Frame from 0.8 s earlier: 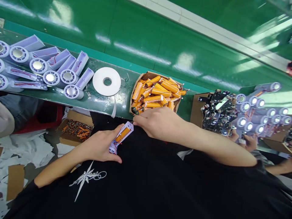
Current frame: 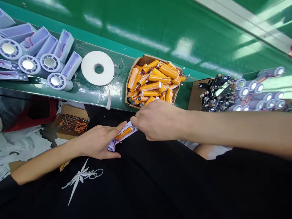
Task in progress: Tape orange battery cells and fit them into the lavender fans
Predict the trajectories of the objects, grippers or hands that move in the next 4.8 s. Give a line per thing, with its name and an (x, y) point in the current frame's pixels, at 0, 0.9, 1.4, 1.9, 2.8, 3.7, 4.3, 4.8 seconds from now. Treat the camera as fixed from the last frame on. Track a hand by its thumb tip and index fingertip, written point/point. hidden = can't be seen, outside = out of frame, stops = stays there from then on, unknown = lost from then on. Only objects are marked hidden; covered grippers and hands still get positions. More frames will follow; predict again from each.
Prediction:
lavender fan: (122, 135) (117, 133) (121, 133) (139, 131) (105, 162) (101, 174) (84, 143) (74, 85)
orange battery cell: (124, 133) (121, 132) (126, 126) (135, 124) (69, 148) hidden hidden hidden
left hand: (119, 154)/(128, 121) (121, 145)/(130, 129) (134, 132)/(132, 128) (133, 127)/(136, 119) (51, 156)/(64, 137) (72, 158)/(69, 158) (89, 138)/(78, 126) (88, 95)/(71, 86)
right hand: (139, 126)/(138, 126) (136, 127)/(141, 135) (136, 126)/(140, 135) (162, 122)/(158, 128) (119, 148)/(119, 143) (114, 157)/(115, 151) (119, 137)/(118, 141) (130, 131)/(127, 135)

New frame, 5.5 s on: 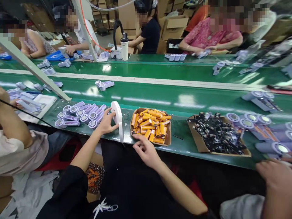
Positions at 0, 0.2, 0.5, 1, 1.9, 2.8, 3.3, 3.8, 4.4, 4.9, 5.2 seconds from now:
white tape roll: (116, 113) (119, 117) (110, 110) (127, 116) (141, 111) (150, 119) (150, 116) stops
lavender fan: (106, 86) (106, 86) (106, 86) (106, 86) (106, 86) (106, 86) (121, 89) (135, 100) (136, 97) (143, 89) (158, 82)
orange battery cell: hidden hidden hidden (146, 108) (181, 106) (223, 89) hidden hidden (142, 86) (151, 85) (162, 84)
left hand: (118, 125)/(118, 116) (120, 128)/(122, 120) (117, 122)/(115, 112) (125, 126)/(128, 119) (132, 121)/(145, 115) (147, 135)/(152, 123) (126, 89)/(124, 85) (130, 100)/(132, 100) (137, 93)/(136, 95) (141, 93)/(139, 92) (142, 129)/(150, 117)
right hand: (134, 146)/(132, 137) (122, 141)/(123, 135) (124, 148)/(124, 148) (153, 117)/(148, 114) (155, 113)/(156, 107) (216, 103)/(222, 101) unknown

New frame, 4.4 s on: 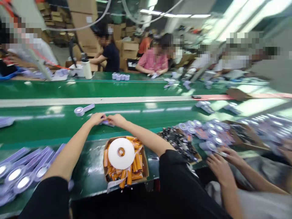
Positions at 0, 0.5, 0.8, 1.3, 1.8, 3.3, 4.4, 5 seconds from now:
white tape roll: (121, 153) (121, 153) (123, 153) (107, 154) (78, 152) (110, 163) (130, 159) (122, 153)
lavender fan: (105, 122) (109, 120) (135, 120) stops
orange battery cell: (107, 119) (115, 129) (124, 142) stops
lavender fan: (83, 110) (83, 110) (83, 110) (83, 110) (83, 110) (83, 110) (83, 110) (111, 106)
orange battery cell: hidden hidden hidden hidden hidden (129, 168) (154, 150) (165, 138)
left hand: (105, 119)/(105, 120) (110, 121)/(108, 118) (117, 167)/(122, 150) (102, 160)/(107, 154) (93, 163)/(87, 152) (103, 170)/(115, 164) (129, 174)/(135, 163) (113, 111)/(111, 110)

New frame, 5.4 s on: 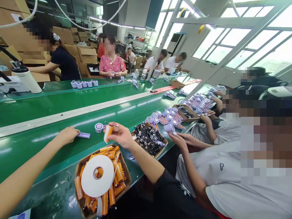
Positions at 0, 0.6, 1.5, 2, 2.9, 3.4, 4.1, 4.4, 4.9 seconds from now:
white tape roll: (98, 175) (98, 175) (98, 178) (84, 170) (74, 186) (78, 194) (102, 181) (98, 181) (98, 181)
lavender fan: (79, 134) (80, 136) (84, 148) stops
orange battery cell: (108, 133) (87, 129) (91, 148) stops
lavender fan: outside outside outside outside outside outside outside outside (52, 147)
orange battery cell: hidden hidden hidden hidden (95, 173) (90, 197) (121, 157) (132, 170) (107, 152)
left hand: (75, 138)/(79, 138) (82, 130)/(82, 131) (93, 165)/(97, 152) (87, 189)/(89, 173) (76, 205)/(77, 190) (74, 210)/(82, 195) (106, 211)/(107, 185) (29, 159)/(29, 157) (54, 150)/(57, 149)
right hand: (107, 138)/(107, 125) (90, 131)/(87, 125) (109, 146)/(105, 145) (112, 180)/(109, 171) (98, 167)/(95, 160) (97, 180)/(95, 174) (128, 140)/(131, 131) (139, 158)/(146, 145) (115, 146)/(122, 131)

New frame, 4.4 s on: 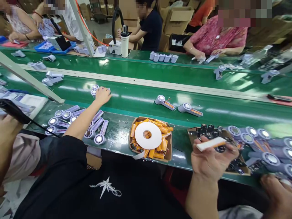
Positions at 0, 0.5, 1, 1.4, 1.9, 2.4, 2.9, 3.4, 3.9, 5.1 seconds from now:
white tape roll: (148, 135) (148, 135) (148, 135) (148, 135) (145, 131) (122, 117) (139, 131) (143, 133) (145, 131) (153, 140)
lavender fan: (100, 94) (129, 95) (140, 102) (141, 101) (174, 109) stops
orange battery cell: (212, 144) (192, 113) (143, 98) (144, 102) (181, 114) stops
lavender fan: (97, 88) (97, 88) (97, 88) (97, 88) (97, 88) (97, 88) (97, 88) (97, 88) (97, 88) (131, 104)
orange battery cell: hidden hidden hidden hidden hidden hidden (192, 143) (194, 144) (208, 145) hidden
left hand: (114, 96)/(113, 95) (124, 99)/(125, 100) (137, 99)/(137, 100) (141, 98)/(140, 98) (139, 143)/(144, 136) (127, 132)/(129, 121) (133, 138)/(139, 135) (135, 136)/(143, 135) (142, 140)/(149, 133) (129, 105)/(130, 102)
right hand: (204, 147)/(221, 143) (181, 120)/(194, 113) (140, 103)/(139, 97) (141, 106)/(139, 102) (164, 148)/(162, 143) (158, 155)/(154, 150) (179, 138)/(178, 136) (166, 140)/(164, 130) (174, 134)/(173, 128) unknown

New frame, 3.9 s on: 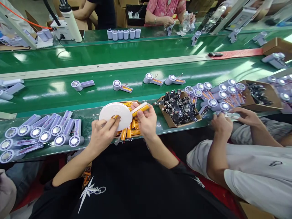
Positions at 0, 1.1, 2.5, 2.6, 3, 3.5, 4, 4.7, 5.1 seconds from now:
white tape roll: (115, 117) (125, 122) (125, 122) (125, 122) (125, 122) (113, 113) (111, 119) (115, 125) (119, 113)
lavender fan: (82, 85) (101, 95) (105, 92) (107, 93) (117, 89) stops
orange battery cell: (141, 109) hidden (109, 93) (110, 94) (122, 90) stops
orange battery cell: hidden hidden hidden hidden hidden hidden (138, 118) (136, 112) (159, 106)
left hand: (116, 126)/(119, 117) (101, 97)/(100, 93) unknown

